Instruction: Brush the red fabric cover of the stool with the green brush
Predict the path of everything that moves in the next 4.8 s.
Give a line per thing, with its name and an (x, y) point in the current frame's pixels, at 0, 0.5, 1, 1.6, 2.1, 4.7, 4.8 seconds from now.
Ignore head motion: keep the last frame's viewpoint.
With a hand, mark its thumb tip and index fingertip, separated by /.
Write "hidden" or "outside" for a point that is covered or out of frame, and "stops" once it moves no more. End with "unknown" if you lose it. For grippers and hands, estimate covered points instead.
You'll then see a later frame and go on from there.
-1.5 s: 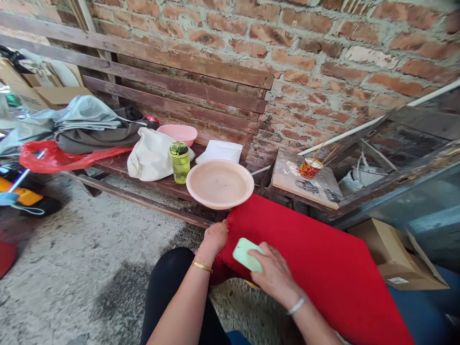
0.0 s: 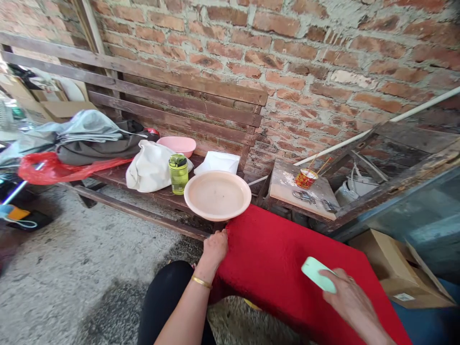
light green brush: (319, 275) (258, 255) (361, 295) (273, 249) (332, 257) (333, 245) (296, 231)
left hand: (223, 237)/(224, 237) (219, 234)/(221, 234) (234, 232)/(232, 234) (238, 232)/(240, 232) (260, 260)/(258, 242) stops
right hand: (330, 296)/(315, 277) (269, 270)/(257, 256) (370, 324)/(352, 300) (285, 265)/(272, 249) (344, 276)/(329, 259) (340, 257)/(330, 249) (305, 244)/(295, 233)

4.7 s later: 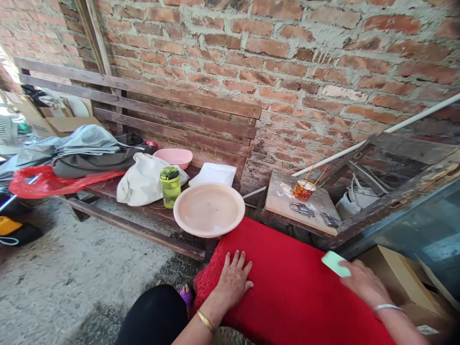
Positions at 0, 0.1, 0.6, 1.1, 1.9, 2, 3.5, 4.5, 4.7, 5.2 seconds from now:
light green brush: (336, 265) (296, 248) (278, 252) (355, 283) (311, 257) (326, 264) (307, 284) (362, 301) outside (378, 320)
left hand: (255, 285)/(251, 263) (255, 284)/(251, 263) (252, 285)/(251, 263) (252, 284)/(251, 263) (250, 284)/(251, 264) (250, 284)/(251, 265) (218, 260)/(217, 253) stops
right hand: (345, 280)/(334, 269) (305, 263)/(295, 250) (288, 269)/(276, 253) (369, 306)/(349, 290) (324, 271)/(312, 260) (336, 277)/(324, 266) (323, 305)/(305, 286) (375, 323)/(357, 301) outside (375, 331)/(367, 314)

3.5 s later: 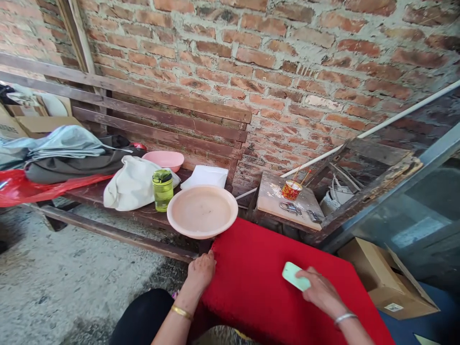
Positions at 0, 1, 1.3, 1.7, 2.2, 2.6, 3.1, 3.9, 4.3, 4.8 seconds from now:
light green brush: (296, 276) (343, 287) outside (357, 302) (236, 276) (290, 290) (248, 273) (304, 289) (267, 291) (261, 297)
right hand: (310, 293)/(295, 278) (354, 305)/(340, 287) outside/(394, 338) (354, 311)/(348, 298) (250, 299)/(239, 284) (303, 310)/(288, 290) (263, 295)/(248, 277) (322, 315)/(303, 292) (281, 308)/(266, 290) (273, 310)/(258, 294)

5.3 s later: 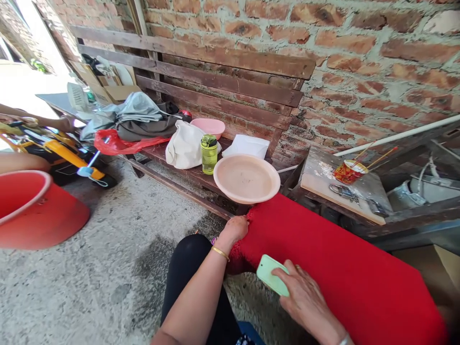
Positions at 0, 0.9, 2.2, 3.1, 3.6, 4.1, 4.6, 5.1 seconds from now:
light green brush: (274, 275) (253, 227) hidden (297, 275) (386, 340) outside outside outside
left hand: (247, 223)/(247, 224) (238, 219)/(239, 221) (250, 224)/(244, 221) stops
right hand: (290, 295)/(272, 273) (262, 247)/(255, 231) unknown

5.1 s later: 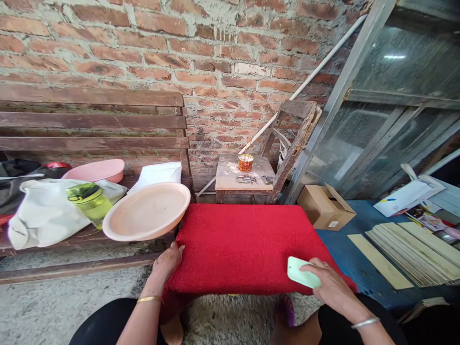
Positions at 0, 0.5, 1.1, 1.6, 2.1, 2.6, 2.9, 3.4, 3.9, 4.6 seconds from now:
light green brush: (304, 272) (281, 258) (258, 243) (317, 241) (264, 261) (327, 250) (217, 227) (238, 217) (285, 212) (223, 206)

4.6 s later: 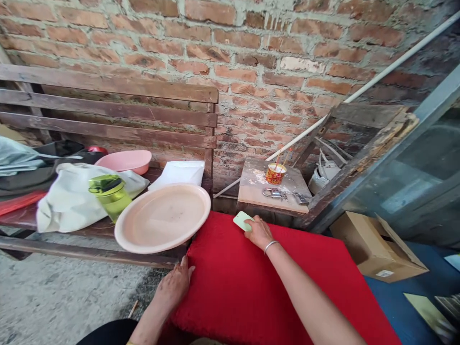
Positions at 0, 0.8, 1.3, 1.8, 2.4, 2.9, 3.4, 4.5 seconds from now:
light green brush: (244, 221) (369, 276) (349, 256) (363, 271) (310, 263) (390, 286) hidden (393, 314)
left hand: (189, 268)/(185, 258) (180, 261)/(177, 256) unknown
right hand: (246, 234)/(244, 223) (370, 270)/(362, 266) (351, 251)/(343, 248) (363, 269)/(358, 270) (320, 283)/(308, 268) (404, 307)/(383, 282) unknown

